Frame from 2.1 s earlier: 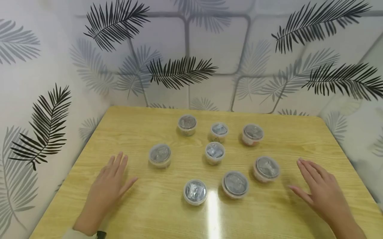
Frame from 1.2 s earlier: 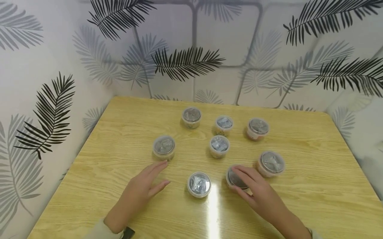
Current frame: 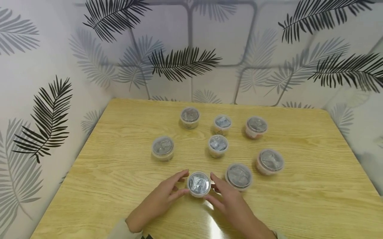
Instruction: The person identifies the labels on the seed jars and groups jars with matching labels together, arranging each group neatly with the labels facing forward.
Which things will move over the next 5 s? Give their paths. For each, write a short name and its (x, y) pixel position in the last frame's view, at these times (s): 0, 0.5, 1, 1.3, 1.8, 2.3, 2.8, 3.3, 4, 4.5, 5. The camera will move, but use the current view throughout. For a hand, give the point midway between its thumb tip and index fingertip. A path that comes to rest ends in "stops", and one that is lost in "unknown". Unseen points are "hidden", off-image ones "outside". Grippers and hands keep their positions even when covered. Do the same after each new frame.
left hand: (190, 176) (193, 174) (192, 169) (192, 168) (193, 168) (195, 169) (196, 168) (195, 167) (193, 172) (198, 175) (194, 172)
right hand: (207, 181) (204, 178) (206, 170) (206, 170) (207, 169) (207, 170) (206, 169) (207, 169) (208, 176) stops

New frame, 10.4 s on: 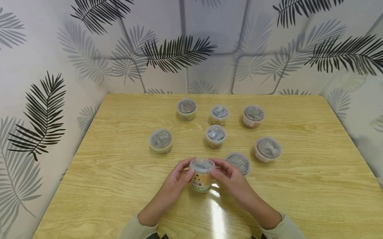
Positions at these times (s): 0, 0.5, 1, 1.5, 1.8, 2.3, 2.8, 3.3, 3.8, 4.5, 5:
seed jar with orange label: (202, 175) (202, 177) (202, 177) (203, 176) (204, 176) (210, 171) (240, 151) (270, 136) (291, 128) (309, 126) (316, 127)
left hand: (195, 161) (198, 163) (197, 163) (196, 162) (198, 162) (193, 156) (169, 139) (167, 135) stops
right hand: (210, 161) (207, 164) (207, 163) (208, 162) (208, 163) (214, 158) (242, 140) (270, 128) (290, 123) (308, 122) (315, 122)

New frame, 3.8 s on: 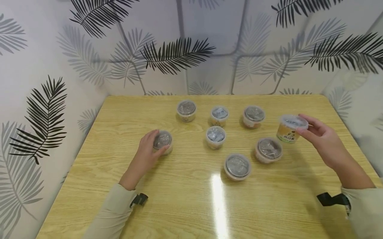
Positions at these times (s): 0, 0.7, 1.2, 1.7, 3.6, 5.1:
seed jar with orange label: (291, 128) (310, 126) (317, 127) (320, 125) stops
seed jar with pale yellow label: (163, 142) (163, 142) (163, 142) hidden (163, 142) (191, 150)
right hand: (290, 123) (309, 122) (316, 122) (324, 123) (321, 116) (233, 134)

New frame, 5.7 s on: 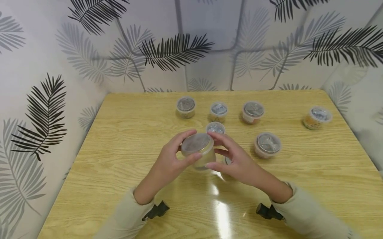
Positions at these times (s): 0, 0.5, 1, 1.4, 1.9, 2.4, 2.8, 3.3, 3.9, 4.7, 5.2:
seed jar with pale yellow label: (199, 151) (202, 151) (205, 152) (204, 151) (203, 151) (204, 152) (207, 151) (208, 150) (208, 153) (207, 150) (206, 150)
right hand: (208, 145) (210, 145) (213, 144) (213, 144) (212, 144) (213, 143) (216, 139) (218, 140) (215, 143) (217, 142) (213, 145)

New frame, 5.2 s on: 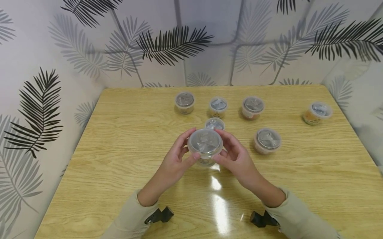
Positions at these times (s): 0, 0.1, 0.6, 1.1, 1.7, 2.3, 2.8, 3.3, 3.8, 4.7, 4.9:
seed jar with pale yellow label: (205, 147) (205, 147) (203, 148) (202, 148) (175, 140) (143, 129) (129, 127) (121, 121) (109, 120) stops
left hand: (199, 139) (199, 140) (200, 142) (198, 143) (173, 136) (143, 125) (130, 122) (123, 119) (112, 117) (101, 113) (94, 109)
right hand: (213, 142) (213, 142) (211, 145) (211, 145) (244, 131) (260, 134) stops

